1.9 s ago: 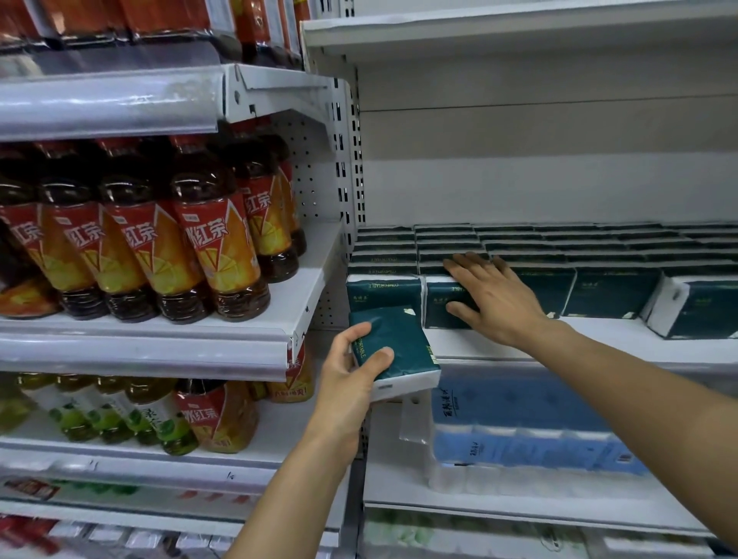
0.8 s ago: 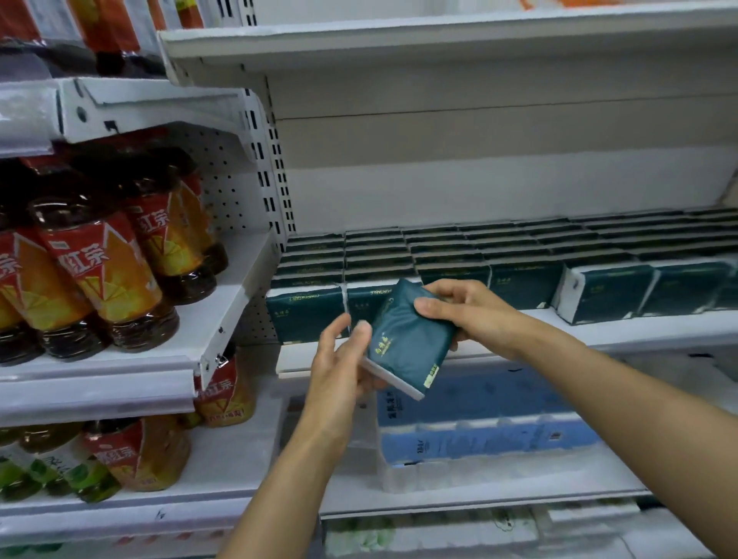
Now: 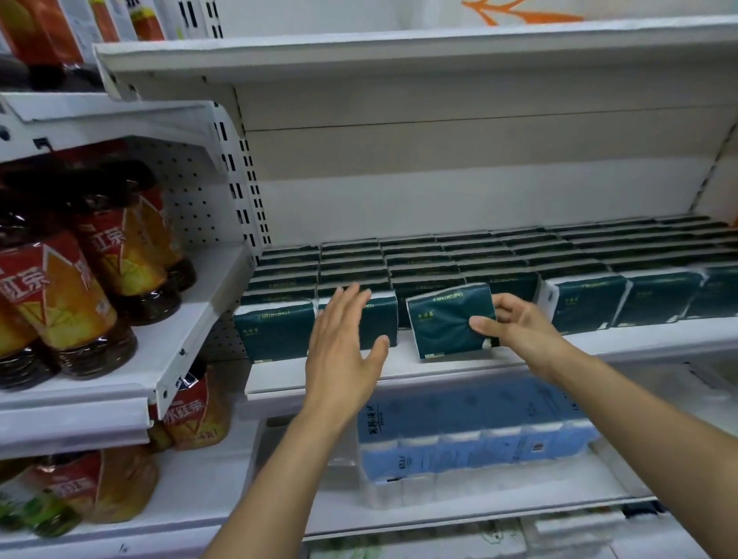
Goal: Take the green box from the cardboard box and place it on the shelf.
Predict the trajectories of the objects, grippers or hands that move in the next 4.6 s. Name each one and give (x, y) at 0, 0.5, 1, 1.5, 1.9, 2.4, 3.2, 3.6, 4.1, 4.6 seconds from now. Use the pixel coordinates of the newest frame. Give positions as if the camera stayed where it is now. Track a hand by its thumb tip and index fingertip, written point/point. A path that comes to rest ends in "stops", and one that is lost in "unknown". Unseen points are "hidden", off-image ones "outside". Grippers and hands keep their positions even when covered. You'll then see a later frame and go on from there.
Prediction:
green tissue pack: (451, 322) (436, 317) stops
left hand: (384, 332)/(366, 285) (390, 333)/(370, 284) (415, 313)/(406, 285) (694, 428)/(697, 421) outside outside outside outside outside outside
right hand: (469, 322)/(471, 310) (454, 321)/(467, 307) (494, 320)/(497, 310) outside outside outside outside outside outside outside

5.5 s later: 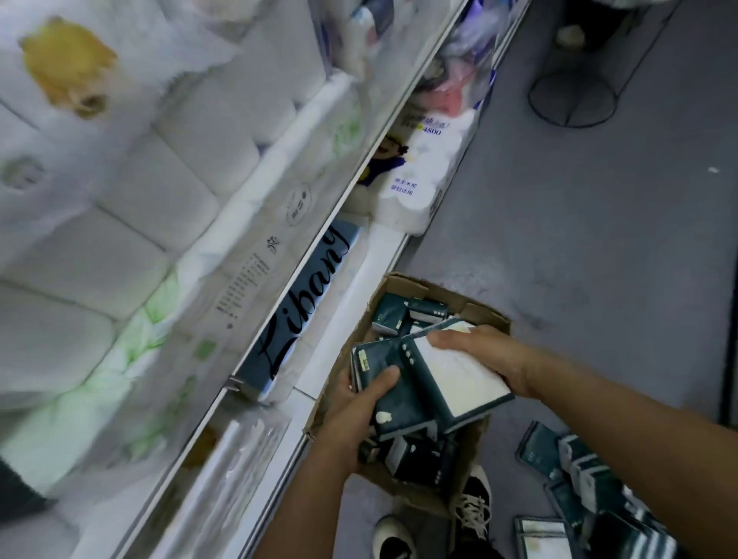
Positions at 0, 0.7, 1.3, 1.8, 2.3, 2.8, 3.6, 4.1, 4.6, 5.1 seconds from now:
green tissue pack: (457, 375) (384, 395) hidden hidden hidden hidden hidden hidden hidden hidden
green tissue pack: (392, 386) (296, 531) hidden hidden hidden hidden hidden hidden hidden hidden
green tissue pack: (359, 375) (185, 487) hidden hidden hidden hidden hidden hidden hidden hidden
left hand: (408, 374)/(379, 363) (311, 442)/(317, 386) unknown
right hand: (425, 340)/(435, 350) (373, 376)/(360, 337) unknown

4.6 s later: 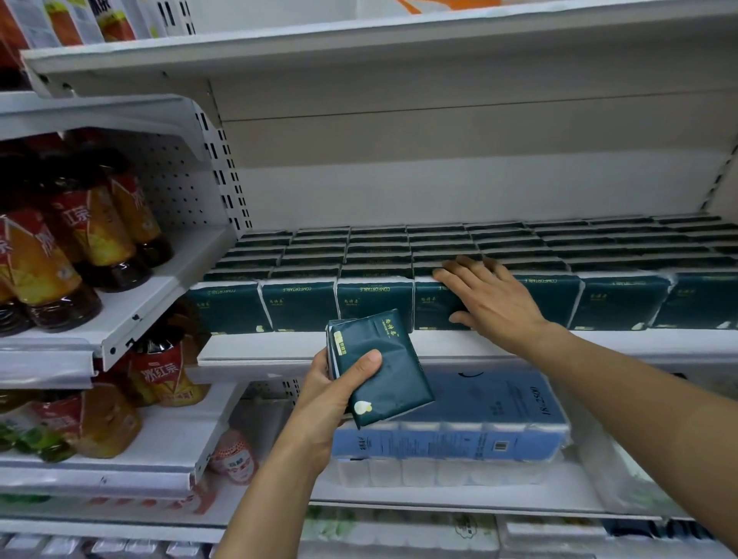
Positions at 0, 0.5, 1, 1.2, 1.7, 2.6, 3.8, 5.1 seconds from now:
green tissue pack: (382, 367) (373, 368) (336, 351) (304, 350) (207, 317) (202, 321) (183, 322) (225, 318)
green tissue pack: (332, 352) (322, 359) (283, 353) (270, 384) (195, 394) (170, 395) (211, 365) (296, 322)
left hand: (380, 362)/(365, 344) (371, 361)/(355, 345) (340, 330)/(311, 331) (242, 338)/(281, 340) (176, 381)/(182, 381) (152, 382)/(163, 379) (141, 343)/(203, 348) (229, 326)/(188, 295)
right hand: (454, 321)/(444, 272) (418, 317)/(402, 282) (334, 347)/(343, 332) (306, 348)/(316, 329) (217, 316)/(223, 282) (213, 329)/(209, 284) (216, 362)/(227, 356) (311, 318)/(333, 283)

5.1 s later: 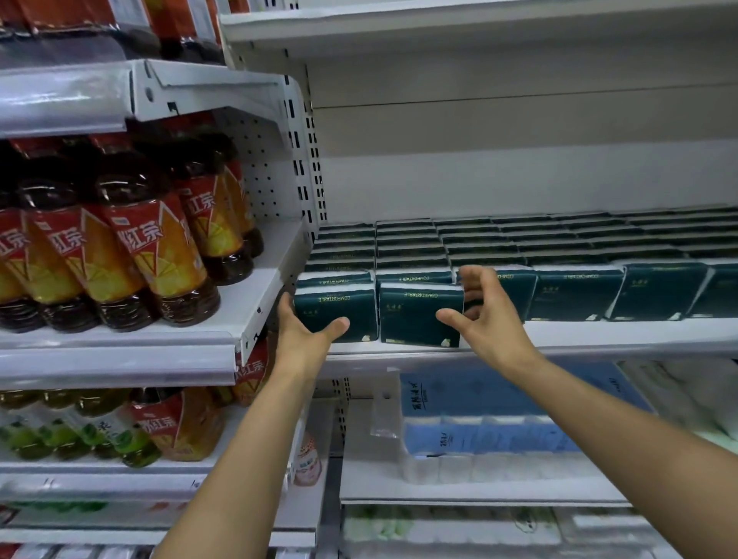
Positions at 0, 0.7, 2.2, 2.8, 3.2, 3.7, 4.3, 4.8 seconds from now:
left hand: (346, 318)/(292, 287) (335, 322)/(280, 306) outside outside outside outside outside outside
right hand: (439, 309)/(458, 273) (448, 305)/(470, 278) outside outside outside outside outside outside

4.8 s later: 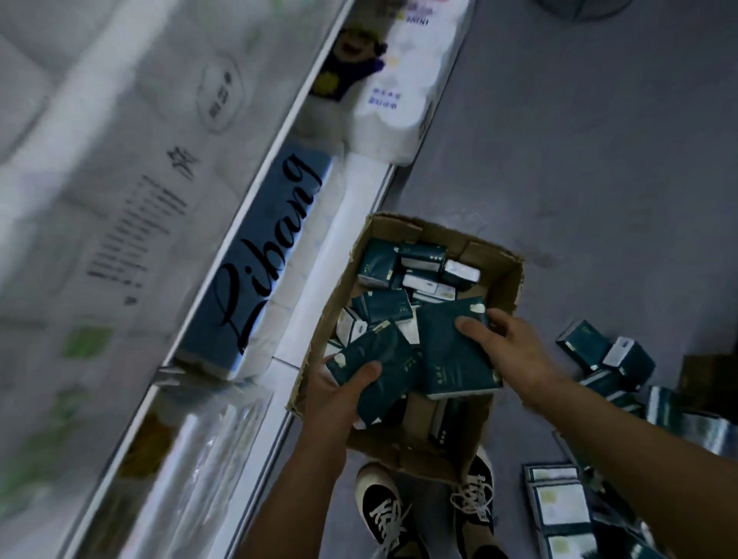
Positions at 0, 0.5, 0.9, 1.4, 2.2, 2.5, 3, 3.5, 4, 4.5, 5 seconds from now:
green tissue pack: (457, 348) (548, 404) hidden hidden hidden hidden hidden hidden hidden hidden hidden
green tissue pack: (381, 403) (364, 519) hidden hidden hidden hidden hidden hidden hidden hidden hidden
green tissue pack: (374, 367) (338, 451) hidden hidden hidden hidden hidden hidden hidden hidden hidden
left hand: (379, 367)/(364, 357) (367, 481)/(311, 417) unknown
right hand: (459, 314)/(461, 312) (569, 340)/(576, 322) unknown

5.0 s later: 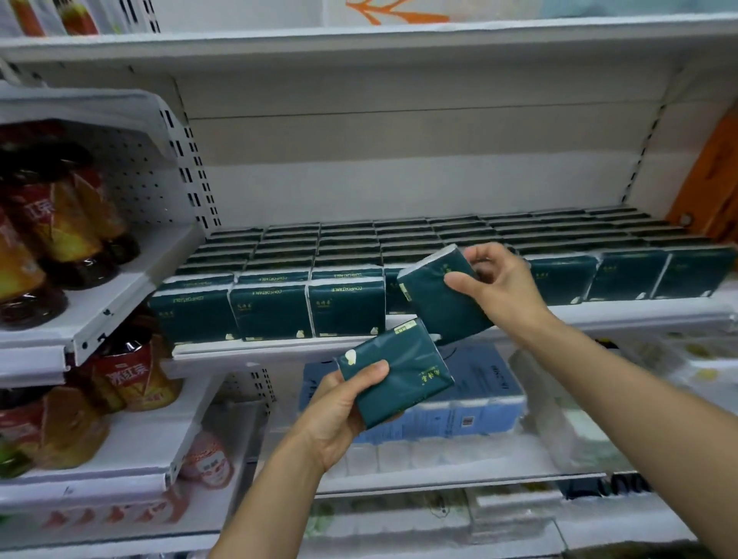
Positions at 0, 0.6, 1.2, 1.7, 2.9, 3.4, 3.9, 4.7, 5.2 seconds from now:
green tissue pack: (445, 294) (427, 302) (416, 303) (418, 300) (418, 300) (418, 300) (418, 300) (418, 300) hidden
green tissue pack: (395, 371) (366, 368) (374, 364) (418, 347) (493, 299) (486, 296) (492, 294) (492, 294) hidden
left hand: (391, 371)/(395, 360) (363, 365)/(362, 358) (367, 356)/(370, 355) (384, 324)/(414, 336) (455, 304)/(440, 260) (460, 306)/(438, 263) (473, 308)/(480, 294) (646, 492)/(652, 492) outside
right hand: (446, 276)/(458, 261) (425, 307)/(419, 269) (418, 302)/(419, 264) (450, 324)/(461, 362) (493, 296)/(477, 264) (489, 296)/(474, 266) (526, 307)/(511, 286) outside outside

